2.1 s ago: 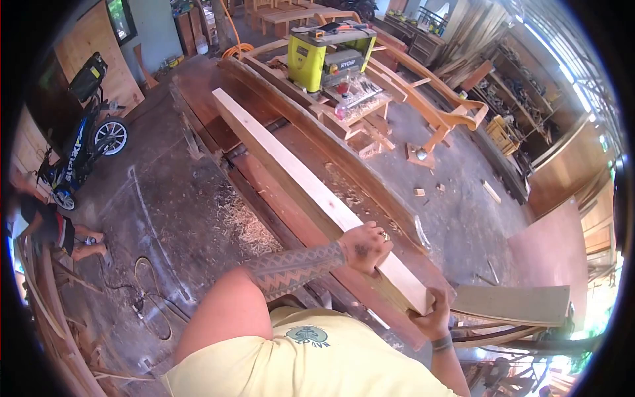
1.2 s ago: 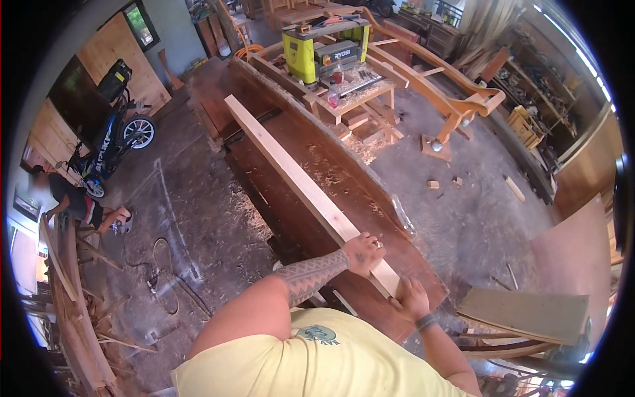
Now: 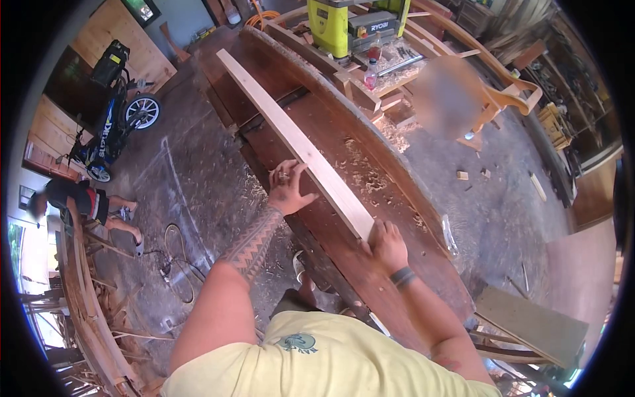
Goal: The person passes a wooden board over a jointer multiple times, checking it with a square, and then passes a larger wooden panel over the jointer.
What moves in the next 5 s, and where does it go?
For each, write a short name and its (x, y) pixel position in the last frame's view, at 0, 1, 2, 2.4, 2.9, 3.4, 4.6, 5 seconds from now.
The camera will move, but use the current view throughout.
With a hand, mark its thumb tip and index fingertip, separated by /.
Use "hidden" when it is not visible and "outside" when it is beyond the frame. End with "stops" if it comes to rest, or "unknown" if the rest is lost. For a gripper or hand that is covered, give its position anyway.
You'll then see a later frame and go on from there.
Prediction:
long pale wooden board: (290, 137) (264, 108) (254, 98) (252, 95) (243, 90) (233, 80) (211, 66) (185, 70)
right hand: (363, 241)/(378, 223) (310, 167)/(325, 158) (272, 125)/(287, 117) (266, 113)/(280, 106) (255, 102)/(269, 97) (250, 93)/(265, 89) (219, 91)/(235, 82) (182, 124)/(187, 118)

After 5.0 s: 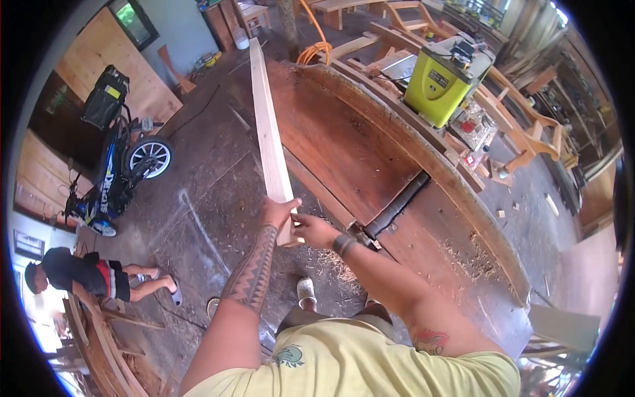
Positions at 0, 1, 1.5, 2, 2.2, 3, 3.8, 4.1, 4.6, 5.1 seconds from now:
long pale wooden board: (269, 134) (237, 247) (350, 273) (423, 340) (456, 345) (501, 317) (495, 294) (497, 291) (511, 312) (522, 326)
left hand: (295, 202)/(278, 199) (217, 365)/(206, 353) (202, 313)/(198, 306) (262, 324)/(277, 304) (332, 325)/(350, 309) (482, 304)/(495, 296) outside/(450, 395) outside outside (494, 395)/(492, 390)
right hand: (293, 232)/(290, 218) (241, 239)/(234, 242) (320, 299)/(314, 294) (431, 349)/(431, 342) (469, 352)/(470, 345) (510, 334)/(518, 320) (533, 362)/(538, 347) (535, 358)/(538, 341) (537, 350)/(538, 340) (539, 349)/(539, 340)

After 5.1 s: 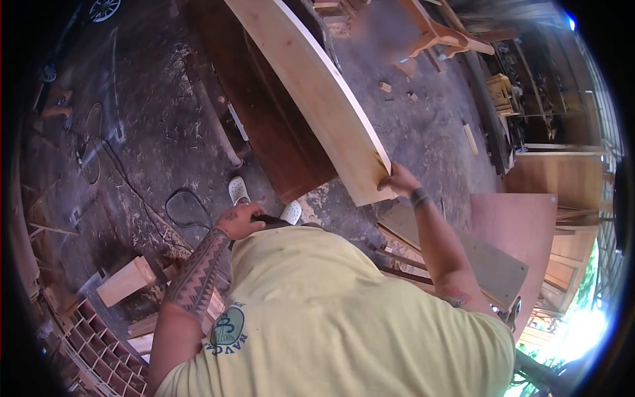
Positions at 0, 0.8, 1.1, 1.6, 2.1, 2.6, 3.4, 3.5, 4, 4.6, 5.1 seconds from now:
long pale wooden board: (316, 87) (268, 48) (270, 44) (272, 43) (274, 41) (274, 40) (264, 29) (263, 28) (258, 24) (252, 20) (248, 14)
left hand: (262, 224)/(261, 212) (343, 144)/(318, 142) (334, 129)/(323, 137) (332, 148)/(326, 162) (331, 149)/(328, 164) (326, 146)/(325, 160) (320, 129)/(321, 147) (318, 127)/(319, 144) (316, 122)/(316, 139) (310, 111)/(310, 123) (306, 100)/(305, 112)
right hand: (379, 187)/(380, 170) (347, 199)/(361, 183) (332, 190)/(346, 162) (324, 183)/(335, 149) (322, 181)/(339, 146) (321, 179)/(339, 144) (310, 165)/(329, 127) (311, 163)/(328, 125) (307, 156)/(326, 120) (296, 146)/(321, 108) (291, 134)/(316, 98)

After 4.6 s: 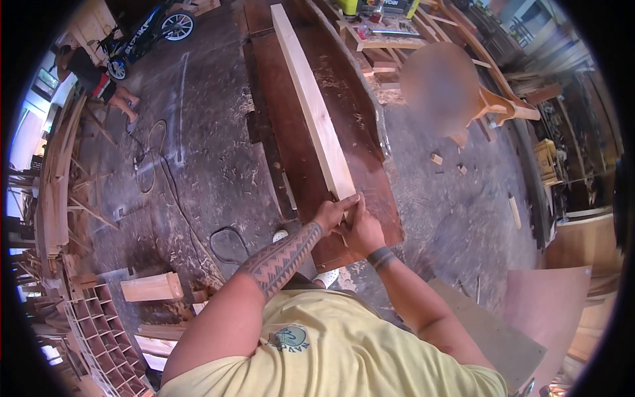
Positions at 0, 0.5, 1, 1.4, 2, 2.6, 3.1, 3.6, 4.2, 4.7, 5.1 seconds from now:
long pale wooden board: (310, 97) (306, 90) (300, 80) (295, 72) (290, 63) (287, 57) (285, 53) (286, 51) (291, 37) (297, 33) (289, 25)
left hand: (354, 196)/(354, 204) (352, 184)/(351, 193) (350, 173)/(348, 180) (347, 159)/(346, 171) (342, 144)/(342, 157) (332, 119)/(332, 139) (325, 102)/(324, 124) (310, 91)/(317, 106) (273, 103)/(250, 102) stops
right hand: (337, 226)/(365, 194) (334, 215)/(361, 183) (336, 197)/(357, 169) (332, 183)/(352, 157) (328, 166)/(347, 140) (320, 144)/(340, 120) (316, 127)/(334, 105) (311, 108)/(327, 89) (310, 91)/(322, 78) (309, 83)/(320, 72) (304, 80)/(317, 67)

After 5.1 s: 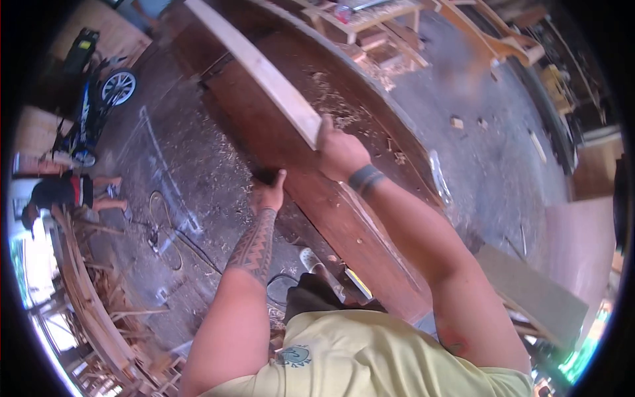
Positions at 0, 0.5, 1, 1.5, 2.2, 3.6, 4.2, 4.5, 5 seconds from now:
long pale wooden board: (256, 65) (246, 70) (237, 62) (229, 57) (223, 53) (212, 40) (204, 31) stops
left hand: (284, 172)/(249, 179) (285, 173)/(252, 181) (284, 174)/(250, 180) (283, 174)/(252, 180) (283, 176)/(253, 180) (233, 109)/(225, 124) (229, 105)/(224, 119) stops
right hand: (324, 150)/(331, 118) (309, 136)/(319, 102) (294, 121)/(305, 87) (282, 105)/(292, 79) (266, 85)/(275, 67) (241, 56)/(248, 44) (228, 48)/(237, 35) (225, 45)/(235, 36) (220, 42)/(230, 30)

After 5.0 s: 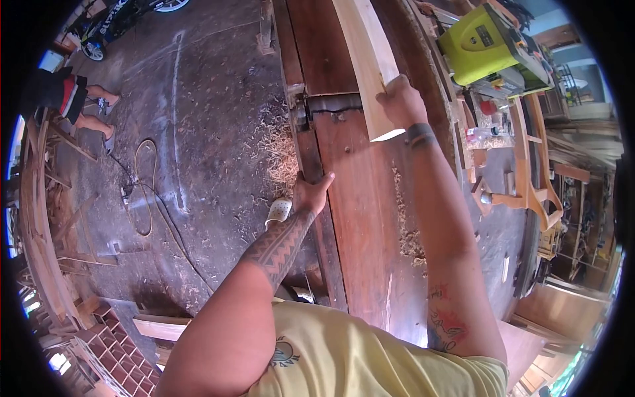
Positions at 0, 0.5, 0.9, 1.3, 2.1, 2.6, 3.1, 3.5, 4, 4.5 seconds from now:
long pale wooden board: (368, 50) (364, 45) (362, 42) (360, 36) (352, 23) outside (305, 78) (251, 289) hidden hidden
left hand: (333, 176)/(308, 171) (331, 177)/(314, 174) (332, 175)/(319, 176) (332, 177)/(322, 180) (333, 181)/(312, 171) (334, 181)/(299, 170) (274, 302)/(303, 301) outside outside unknown
right hand: (381, 97)/(396, 87) (376, 79)/(392, 72) (372, 70)/(388, 65) (370, 64)/(382, 56) (366, 52)/(367, 43) (343, 74)/(350, 57) (384, 272)/(382, 224) (471, 355)/(450, 340) unknown

